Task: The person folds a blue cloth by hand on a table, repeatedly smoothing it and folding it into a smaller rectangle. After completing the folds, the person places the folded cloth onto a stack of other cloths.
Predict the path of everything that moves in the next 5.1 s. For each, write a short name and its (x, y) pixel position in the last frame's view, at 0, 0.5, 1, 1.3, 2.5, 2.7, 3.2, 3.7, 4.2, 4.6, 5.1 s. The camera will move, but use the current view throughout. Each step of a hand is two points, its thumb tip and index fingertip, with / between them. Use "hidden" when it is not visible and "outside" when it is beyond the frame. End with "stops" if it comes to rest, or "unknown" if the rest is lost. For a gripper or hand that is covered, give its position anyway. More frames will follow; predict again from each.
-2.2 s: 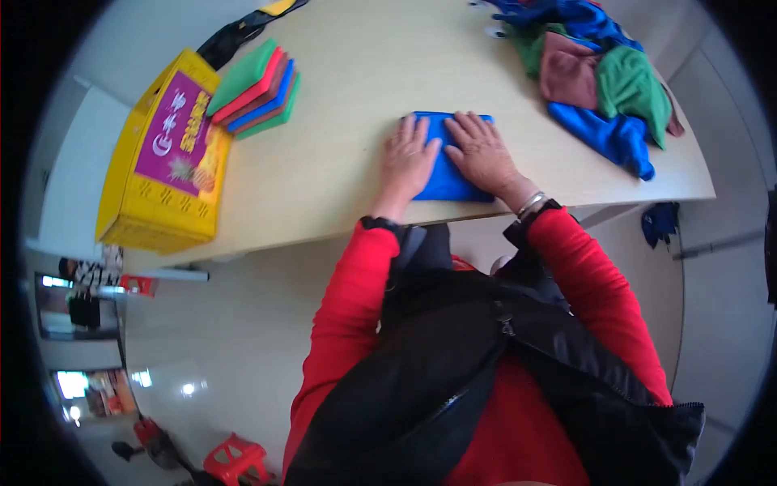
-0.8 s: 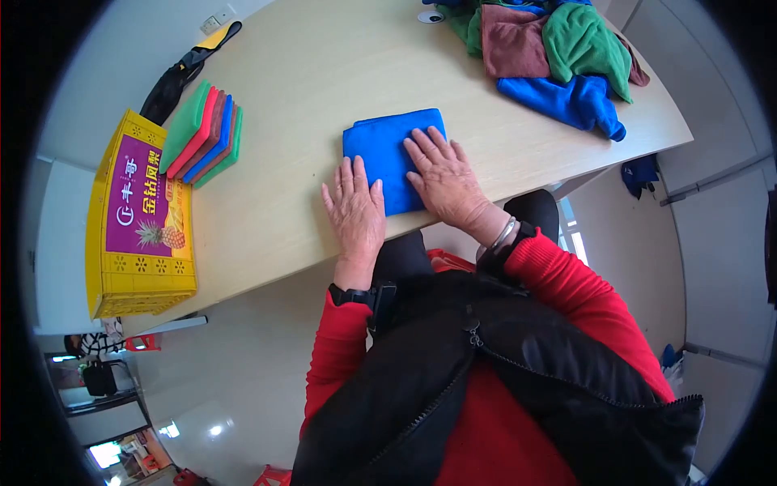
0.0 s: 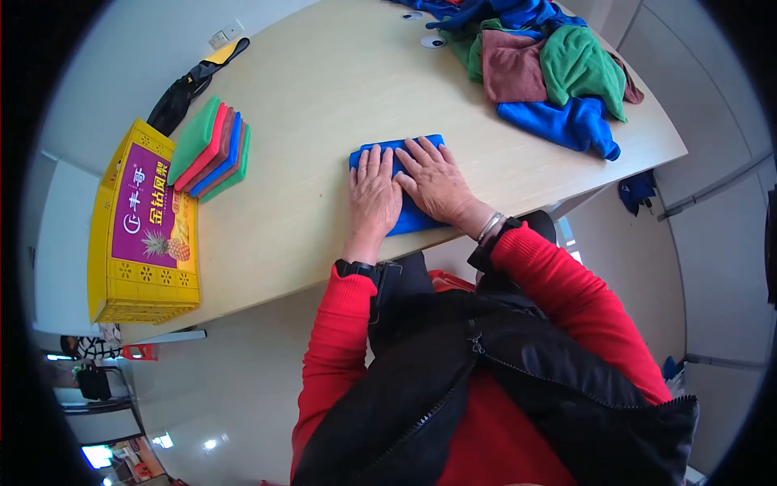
blue cloth: (402, 185) (402, 185) (402, 185) (402, 185) (380, 189) stops
left hand: (394, 176)/(386, 149) (378, 172)/(361, 153) (395, 201)/(377, 178) (378, 200)/(361, 178) (333, 221)/(337, 195) (345, 199)/(338, 176) (362, 192)/(341, 171) (364, 193)/(339, 172) (373, 174)/(347, 153) (383, 180)/(354, 159) unknown
right hand: (400, 176)/(402, 148) (409, 181)/(408, 152) (404, 202)/(399, 171) (416, 186)/(411, 156) (426, 197)/(428, 174) (374, 191)/(375, 165) (364, 176)/(366, 148) (389, 161)/(393, 133) (371, 189)/(364, 157) (371, 187)/(367, 155) (391, 172)/(395, 140)

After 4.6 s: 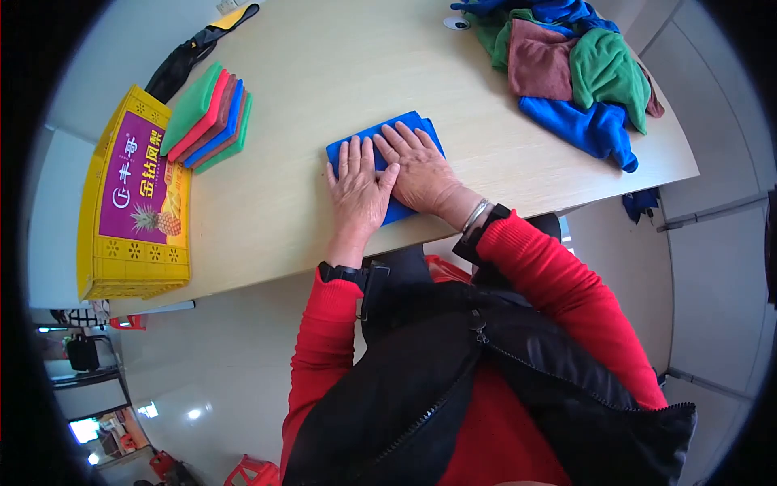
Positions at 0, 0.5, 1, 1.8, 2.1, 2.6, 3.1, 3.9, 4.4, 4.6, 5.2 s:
blue cloth: (386, 168) (386, 168) (386, 168) (386, 168) (386, 168) (386, 168) (384, 170) (326, 206) (160, 76) (187, 92) (185, 91)
right hand: (380, 172)/(378, 136) (404, 158)/(410, 123) (392, 170)/(394, 131) (424, 155)/(433, 124) (408, 189)/(410, 150) (425, 195)/(430, 159) (415, 197)/(422, 158) (419, 209)/(414, 174) (454, 204)/(451, 172) (455, 204)/(453, 171) unknown

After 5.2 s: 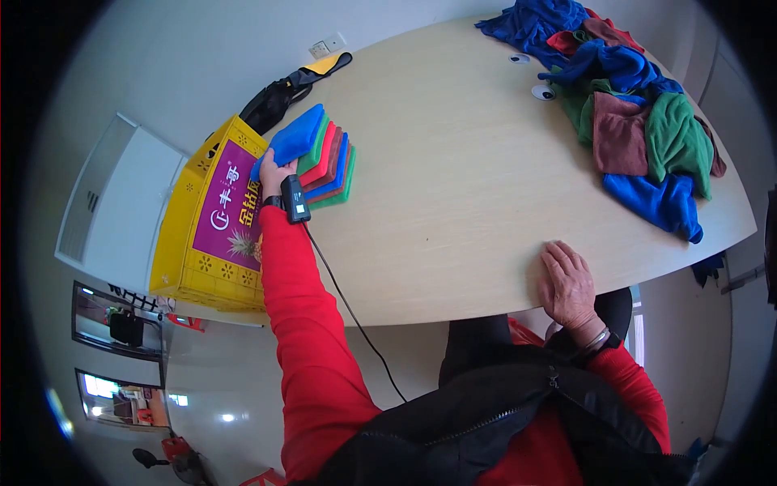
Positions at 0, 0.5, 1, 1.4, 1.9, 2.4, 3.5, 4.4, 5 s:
blue cloth: (657, 202) (657, 202) (662, 198) (661, 195) (562, 253) (568, 256) (570, 261) (513, 279) (520, 283)
left hand: (270, 146)/(279, 141) (280, 142)/(268, 147) (377, 233)/(381, 237) (448, 249)/(450, 253) (490, 268)/(481, 245) (504, 298)/(493, 259) (491, 287)/(497, 280) (427, 302)/(427, 296) (416, 309)/(418, 304)

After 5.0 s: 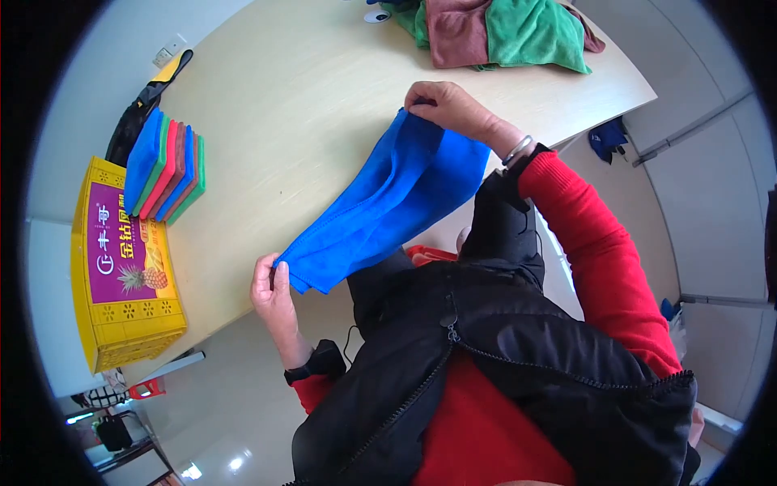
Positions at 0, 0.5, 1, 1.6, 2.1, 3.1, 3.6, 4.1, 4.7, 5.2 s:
blue cloth: (391, 200) (382, 202) (379, 203) (385, 201) (394, 203) (398, 204) (400, 206) (395, 203) (345, 174) (347, 186)
left hand: (281, 263)/(282, 258) (282, 264)/(280, 254) (281, 264)/(280, 256) (282, 266)/(281, 258) (285, 265)/(285, 259) (285, 265)/(285, 258) (287, 265)/(285, 258) (274, 265)/(274, 259) (145, 245)/(142, 228) (181, 241)/(159, 221)
right hand: (414, 114)/(405, 109) (402, 115)/(392, 109) (399, 126)/(394, 120) (406, 124)/(402, 118) (441, 139)/(439, 134) (432, 141)/(425, 136) (436, 149)/(431, 146) (428, 125)/(423, 116) outside outside

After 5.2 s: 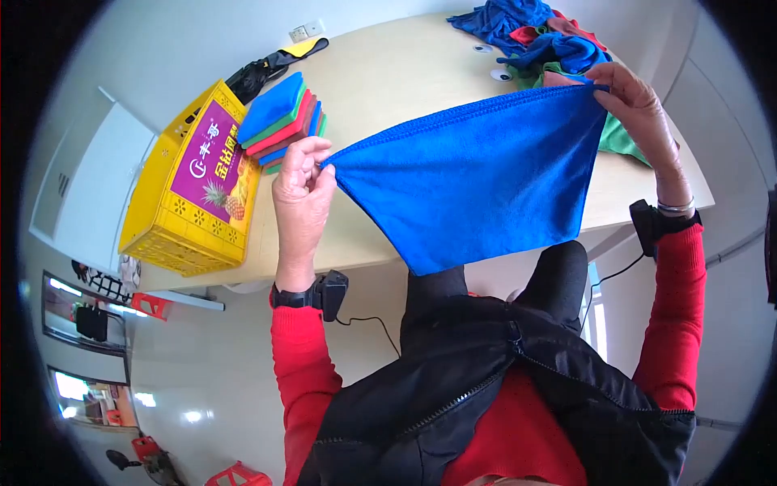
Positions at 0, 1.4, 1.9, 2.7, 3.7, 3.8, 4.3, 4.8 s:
blue cloth: (480, 180) (428, 121) (424, 44) (455, 181) (459, 185) stops
left hand: (331, 166)/(325, 142) (277, 82)/(276, 58) (307, 58)/(308, 42) (376, 242)/(384, 237) (440, 236)/(439, 232) (441, 237)/(440, 234) (442, 213)/(445, 208) (518, 186)/(533, 171)
right hand: (598, 92)/(587, 75) (577, 35)/(567, 30) (545, 15)/(538, 9) (547, 220)/(545, 213) (494, 235)/(494, 230) (496, 235)/(497, 231) (460, 235)/(449, 208) (464, 248)/(453, 217)

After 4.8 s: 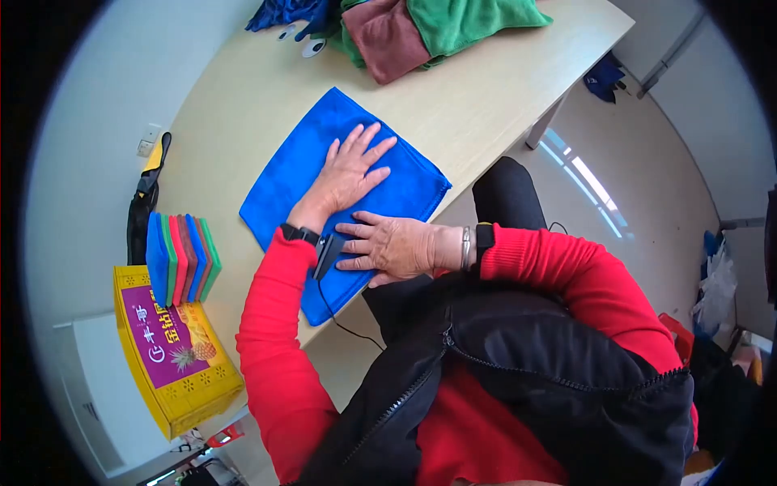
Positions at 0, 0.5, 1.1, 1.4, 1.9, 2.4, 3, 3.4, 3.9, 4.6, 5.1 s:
blue cloth: (334, 200) (334, 200) (334, 200) (334, 200) (334, 200) (334, 200) (334, 200) (334, 200) (334, 200) (348, 217) (334, 207)
left hand: (385, 172)/(392, 141) (302, 166)/(289, 146) (283, 220)/(261, 207) (285, 218)/(262, 205) (280, 194)/(258, 180) (289, 172)/(269, 156) (268, 211)/(246, 205) (323, 254)/(299, 237) (329, 283)/(295, 269) (335, 328)/(328, 317) (257, 275)/(256, 273)
right hand: (370, 287)/(339, 266) (350, 218)/(341, 176) (299, 196)/(291, 158) (318, 141)/(320, 107) (299, 149)/(296, 119) (291, 162)/(284, 136) (336, 139)/(330, 109) (362, 215)/(345, 183) (391, 205)/(378, 168) (448, 219)/(414, 208) (370, 147)/(372, 135)

